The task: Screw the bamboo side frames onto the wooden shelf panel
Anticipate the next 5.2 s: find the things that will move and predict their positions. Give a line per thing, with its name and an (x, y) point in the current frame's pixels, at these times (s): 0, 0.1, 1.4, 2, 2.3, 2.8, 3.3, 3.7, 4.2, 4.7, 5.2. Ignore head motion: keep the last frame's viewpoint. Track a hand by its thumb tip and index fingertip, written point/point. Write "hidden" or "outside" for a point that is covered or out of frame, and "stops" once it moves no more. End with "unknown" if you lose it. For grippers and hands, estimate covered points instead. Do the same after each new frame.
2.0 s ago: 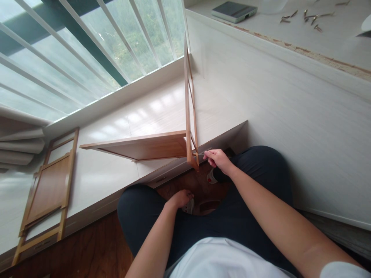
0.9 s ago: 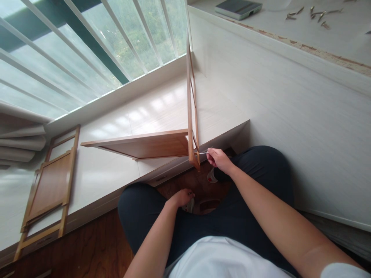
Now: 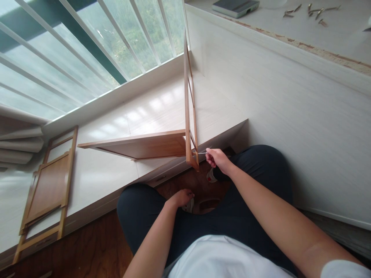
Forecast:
right hand: (205, 148)/(208, 159) (205, 148)/(209, 158) (206, 149)/(207, 157) (206, 149)/(206, 156) (207, 149)/(206, 156) (207, 150)/(206, 157) (207, 150)/(207, 157) (206, 152)/(204, 155) (208, 154)/(202, 152) (205, 154)/(201, 155) (204, 151)/(202, 158)

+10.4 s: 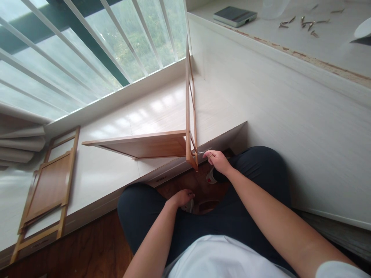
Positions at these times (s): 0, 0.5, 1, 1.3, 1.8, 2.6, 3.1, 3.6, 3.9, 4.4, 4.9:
small metal hex key: (201, 153) (202, 154) (201, 154) (201, 154) (200, 154) (200, 154) (201, 155) (202, 151) (205, 142) (198, 135) (197, 134)
left hand: (194, 195)/(194, 199) (194, 187)/(195, 191) (195, 174)/(197, 178) (194, 166)/(200, 168) (196, 166)/(200, 169) (196, 165)/(200, 170) (197, 167)/(201, 171) (196, 166)/(201, 171) (192, 165)/(195, 166) (173, 158)/(184, 162) (182, 151)/(194, 157)
right hand: (205, 152)/(204, 159) (203, 152)/(208, 162) (202, 151)/(210, 161) (201, 150)/(209, 159) (201, 151)/(207, 160) (202, 151)/(207, 161) (202, 150)/(207, 161) (204, 146)/(208, 157) (210, 139)/(208, 151) (202, 132)/(206, 149) (200, 127)/(209, 148)

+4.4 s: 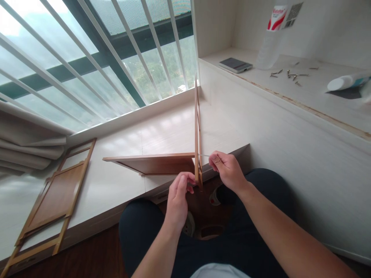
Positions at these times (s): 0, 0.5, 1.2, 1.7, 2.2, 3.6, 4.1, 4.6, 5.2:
small metal hex key: (208, 156) (207, 155) (207, 153) (207, 153) (209, 152) (220, 163) hidden hidden hidden
left hand: (185, 176)/(194, 179) (194, 169)/(203, 176) (199, 170)/(204, 178) (200, 169)/(205, 177) (199, 169)/(205, 177) (198, 169)/(205, 174) (169, 183)/(169, 181) (166, 180)/(170, 172) (198, 193)/(191, 176)
right hand: (212, 154)/(214, 169) (209, 150)/(217, 168) (209, 151)/(218, 163) (208, 147)/(218, 164) (208, 146)/(215, 164) (222, 156)/(224, 168) (213, 170)/(214, 179) (208, 175)/(210, 184) (209, 180)/(213, 187)

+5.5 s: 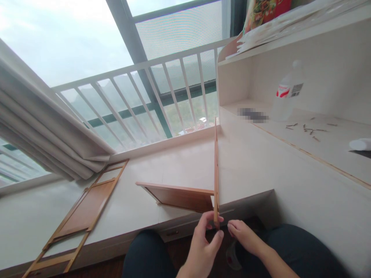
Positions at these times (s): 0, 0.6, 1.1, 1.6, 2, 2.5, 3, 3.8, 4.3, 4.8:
open bamboo side frame: (216, 171) (216, 172) (216, 171) (215, 173) (215, 173) (215, 175) (212, 176) (209, 172) (207, 170) (207, 169)
wooden shelf panel: (180, 198) (180, 198) (180, 198) (180, 198) (180, 198) (180, 198) (178, 202) (176, 212) (181, 214) (186, 216)
left hand: (222, 231)/(220, 218) (221, 231)/(221, 221) (218, 233)/(218, 221) (204, 232)/(208, 228) (171, 217)/(173, 219) (148, 201)/(139, 196) (149, 197)/(150, 192) (147, 216)/(149, 213) unknown
right hand: (228, 225)/(233, 236) (227, 226)/(231, 237) (226, 227)/(231, 238) (223, 231)/(231, 240) (223, 236)/(231, 242) (220, 234)/(219, 225) (215, 237)/(215, 228) (226, 233)/(227, 229) (230, 223)/(228, 217) (235, 219)/(233, 213)

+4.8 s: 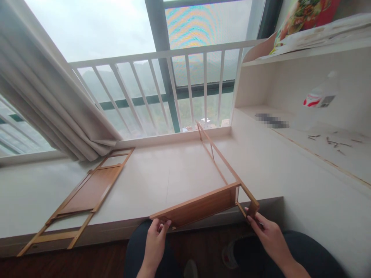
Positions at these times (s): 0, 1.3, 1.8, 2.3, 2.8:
open bamboo side frame: (223, 165) (207, 158) (199, 155) (200, 148) (204, 142)
wooden shelf panel: (198, 208) (207, 207) (215, 191) (220, 177) (228, 163)
left hand: (171, 219)/(167, 225) (191, 243)/(190, 246) (205, 226)/(203, 229) (217, 210)/(214, 209) (232, 194)/(228, 191)
right hand: (248, 218)/(243, 212) (244, 183)/(241, 185) (236, 171)/(235, 174) (242, 172)/(240, 170) (249, 201)/(244, 201)

